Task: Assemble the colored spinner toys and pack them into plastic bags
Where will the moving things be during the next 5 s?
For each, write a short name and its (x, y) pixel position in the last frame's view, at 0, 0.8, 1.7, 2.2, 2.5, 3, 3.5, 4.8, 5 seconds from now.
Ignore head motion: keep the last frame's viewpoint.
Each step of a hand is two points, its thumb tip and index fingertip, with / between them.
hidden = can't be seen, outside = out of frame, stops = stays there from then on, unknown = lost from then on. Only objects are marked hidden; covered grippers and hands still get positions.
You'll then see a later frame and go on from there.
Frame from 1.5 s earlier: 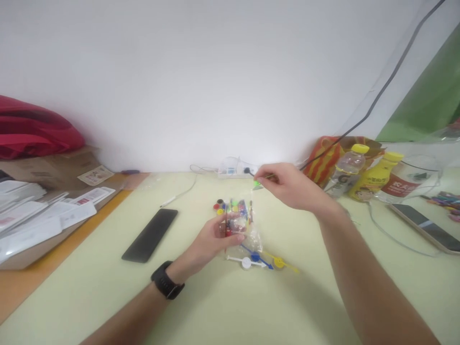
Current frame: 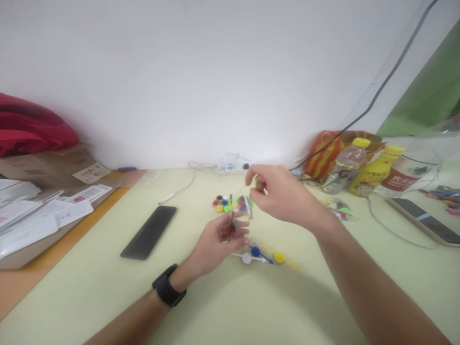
clear plastic bag with spinners: (238, 221) (219, 201) (229, 212) (229, 215) (229, 216) (227, 211) (232, 215) (235, 225) (234, 226)
green spinner: (251, 201) (222, 214) (226, 216) (225, 218) (225, 219) (225, 221) hidden hidden hidden
blue spinner: (256, 252) (256, 252) (255, 178) (245, 194) (241, 201) (229, 210) (238, 224) (242, 229) (242, 229)
white spinner: (247, 258) (247, 258) (247, 258) (247, 258) (247, 258) (247, 258) (236, 259) (240, 207) (239, 208)
left hand: (251, 242)/(247, 219) (226, 209)/(226, 203) (235, 220)/(228, 213) (240, 229)/(234, 219) (241, 230)/(235, 220) (236, 222)/(230, 208) (240, 232)/(236, 219) (246, 237)/(243, 221) (246, 237)/(243, 227)
right hand: (259, 191)/(251, 188) (261, 191)/(264, 198) (261, 172)/(261, 169) (251, 179)/(245, 183) (249, 188)/(244, 190) (265, 214)/(268, 219) (253, 263)/(253, 263) (251, 201)/(248, 211) (253, 202)/(246, 209)

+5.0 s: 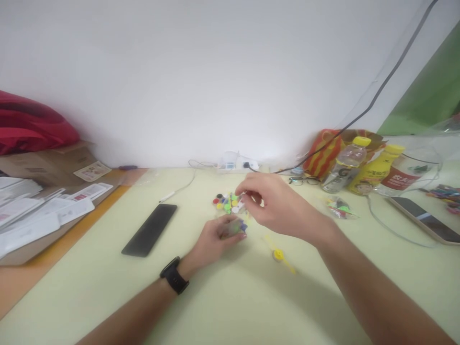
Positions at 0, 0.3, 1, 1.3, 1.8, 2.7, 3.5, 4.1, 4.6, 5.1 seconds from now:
clear plastic bag with spinners: (234, 223) (235, 223) (235, 216) (232, 212) (232, 215) (238, 221) (280, 223) (270, 228) (266, 231) (263, 240)
green spinner: hidden hidden hidden hidden hidden hidden (280, 233) (270, 237) (269, 246) (263, 254)
blue spinner: (242, 227) (243, 227) (240, 222) (237, 218) (237, 224) (243, 231) (286, 227) (276, 238) (275, 243) (270, 253)
yellow spinner: (278, 255) (278, 255) (278, 255) (282, 259) (268, 246) (246, 220) (285, 222) (277, 234) (275, 239) (275, 251)
left hand: (245, 234)/(243, 225) (246, 235)/(243, 223) (242, 229)/(239, 221) (241, 229)/(236, 219) (244, 231)/(241, 224) (250, 241)/(246, 229) (232, 222)/(222, 188) (241, 233)/(242, 199) (246, 221)/(246, 222) (243, 225)/(245, 230)
right hand: (253, 200)/(245, 207) (255, 200)/(247, 197) (273, 213)/(273, 214) (271, 252)/(269, 251) (269, 232)/(261, 236) (257, 197)/(255, 202) (285, 205)/(287, 213) (285, 213)/(280, 218) (287, 217)/(278, 221) (294, 227)/(284, 226)

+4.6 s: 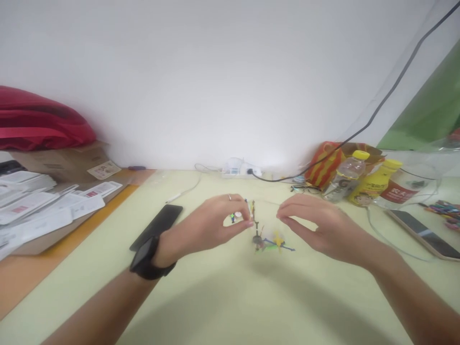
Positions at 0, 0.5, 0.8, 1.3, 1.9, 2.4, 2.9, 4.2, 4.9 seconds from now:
clear plastic bag with spinners: (270, 233) (267, 240) (262, 251) (254, 268) (257, 269) (257, 263) (257, 274) (257, 283) (259, 274)
green spinner: (272, 246) (267, 253) (257, 263) (254, 280) (256, 284) (256, 278) (257, 289) (258, 299) (260, 288)
blue spinner: (277, 244) (272, 254) (269, 260) (262, 278) (265, 282) (265, 274) (266, 287) (267, 294) (269, 284)
yellow spinner: (278, 240) (278, 249) (271, 254) (265, 269) (266, 272) (266, 265) (267, 275) (268, 283) (269, 273)
left hand: (252, 223)/(251, 224) (250, 226)/(251, 230) (260, 248)/(258, 229) (253, 237)/(253, 240) (246, 233)/(247, 232) (241, 225)/(244, 230) (255, 240)/(254, 240) (255, 244)/(255, 249) (253, 244)/(251, 242)
right hand: (289, 221)/(281, 224) (295, 230)/(286, 230) (279, 233)/(276, 227) (269, 233)/(267, 235) (271, 237)/(263, 235) (276, 232)/(269, 238) (264, 235)/(263, 242) (260, 249)/(260, 255) (265, 242)/(261, 241)

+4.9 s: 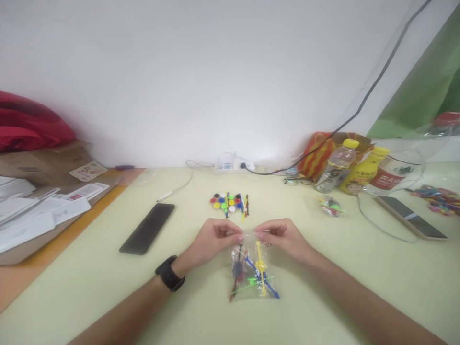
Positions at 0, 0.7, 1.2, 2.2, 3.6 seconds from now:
clear plastic bag with spinners: (252, 267) (251, 255) (252, 253) (250, 268) (318, 237)
green spinner: (253, 281) (253, 267) (253, 262) (250, 277) hidden
blue spinner: (262, 277) (260, 264) (261, 258) (258, 273) hidden
yellow spinner: (261, 265) (260, 254) (260, 248) (258, 263) (328, 245)
left hand: (245, 238)/(244, 237) (240, 230)/(242, 229) (240, 228)/(238, 231) (250, 241)/(249, 244) (242, 230)/(242, 253)
right hand: (257, 235)/(254, 235) (263, 227)/(257, 228) (262, 227)/(259, 227) (253, 241)/(256, 246) (332, 243)/(329, 244)

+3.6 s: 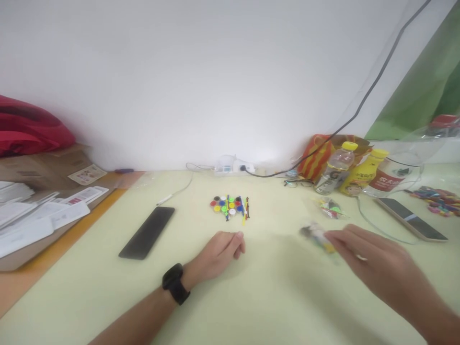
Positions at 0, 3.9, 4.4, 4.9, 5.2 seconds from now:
clear plastic bag with spinners: (320, 241) (352, 225) stops
bunch of colored arrow sticks: (247, 207) hidden hidden (263, 196) (269, 201)
right hand: (334, 246)/(331, 247) (236, 210)/(228, 211) (245, 208)/(240, 210) (243, 207)/(237, 203) (247, 211)/(242, 209)

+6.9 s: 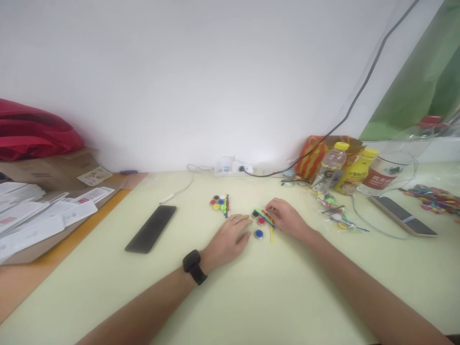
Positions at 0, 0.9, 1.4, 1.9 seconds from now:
bunch of colored arrow sticks: (265, 217) (268, 211) (264, 206) (259, 210)
blue plastic disc: (259, 234) (258, 236) (254, 239) (232, 234)
left hand: (249, 233)/(257, 223) (254, 242)/(262, 238) (252, 242)/(257, 240) (233, 238)/(231, 242)

